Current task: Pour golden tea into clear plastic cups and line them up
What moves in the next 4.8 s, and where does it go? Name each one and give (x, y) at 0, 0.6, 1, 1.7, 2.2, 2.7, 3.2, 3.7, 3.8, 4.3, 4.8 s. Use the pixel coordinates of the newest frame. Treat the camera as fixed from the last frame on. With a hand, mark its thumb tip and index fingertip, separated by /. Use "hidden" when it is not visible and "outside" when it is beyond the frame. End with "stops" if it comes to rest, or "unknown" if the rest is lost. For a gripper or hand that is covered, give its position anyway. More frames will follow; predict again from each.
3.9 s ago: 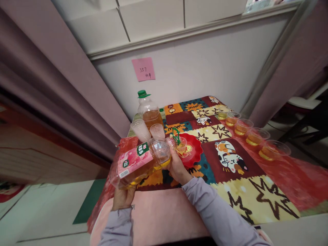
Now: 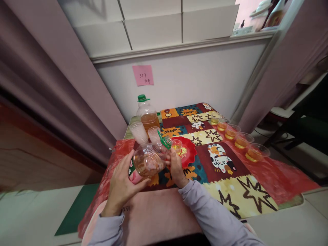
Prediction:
pink-labeled plastic tea bottle: (146, 162) (145, 162) (145, 162) (142, 162) (142, 162) (141, 165) (142, 166) (141, 167) (141, 167) (140, 164) (140, 164)
clear plastic cup: (177, 147) (175, 145) (175, 145) (276, 170) (273, 168) (275, 171) stops
clear plastic cup: (154, 134) (154, 134) (154, 134) (154, 134) (154, 134) (154, 134) (154, 135) (155, 132) (155, 130) (177, 147) (178, 148)
left hand: (148, 176)/(135, 151) (146, 176)/(131, 152) (145, 177)/(131, 152) (145, 177)/(129, 153) (142, 175)/(126, 152) (142, 181)/(123, 156) (143, 183)/(124, 158) (143, 183)/(123, 158) (143, 183)/(123, 158) (140, 181)/(122, 156) (141, 180)/(123, 155)
right hand: (171, 150)/(163, 146) (172, 150)/(174, 141) (172, 148)/(174, 136) (269, 164)/(293, 158) (268, 162)/(289, 160) (201, 144)/(201, 142) (158, 137)/(154, 135) (159, 135)/(159, 136) (157, 132)/(158, 133) (180, 146)/(181, 148) (181, 150)/(179, 148)

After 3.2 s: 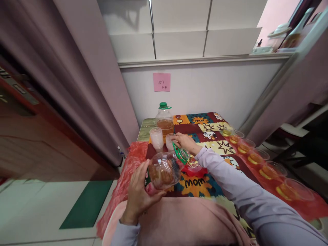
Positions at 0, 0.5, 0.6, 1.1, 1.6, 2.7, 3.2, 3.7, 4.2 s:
clear plastic cup: (171, 140) (172, 138) (173, 136) (193, 155) (193, 156) (198, 154) stops
left hand: (163, 187)/(149, 162) (163, 187)/(147, 161) (163, 187)/(147, 161) (161, 185)/(146, 159) (161, 184)/(146, 158) (163, 182)/(145, 156) (132, 179)/(135, 172) (137, 174)/(138, 169) (140, 174)/(138, 166)
right hand: (175, 142)/(170, 141) (175, 141)/(175, 142) (175, 138)/(176, 139) (195, 154)/(196, 156) (196, 158)/(193, 155) (176, 184)/(172, 156) (177, 181)/(175, 151) (176, 176)/(177, 151) (179, 167)/(180, 150)

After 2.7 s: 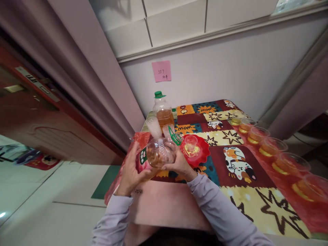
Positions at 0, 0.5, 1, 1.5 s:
left hand: (151, 167)/(137, 143) (132, 163)/(135, 158) (134, 159)/(137, 156) (137, 160)/(137, 153)
right hand: (161, 169)/(165, 144) (162, 167)/(168, 139) (163, 162)/(170, 139) (167, 154)/(174, 139)

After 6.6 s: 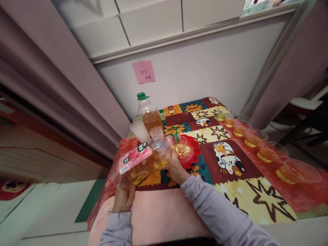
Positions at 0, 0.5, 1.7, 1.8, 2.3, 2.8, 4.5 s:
left hand: (129, 170)/(127, 162) (128, 170)/(127, 163) (127, 172)/(126, 165) (127, 171)/(127, 165) (126, 171)/(127, 163) (125, 170)/(126, 164) (121, 168)/(126, 160)
right hand: (160, 152)/(161, 144) (160, 152)/(161, 143) (160, 152)/(160, 143) (160, 152)/(161, 144) (160, 152)/(161, 143) (160, 151)/(160, 143) (153, 163)/(164, 143)

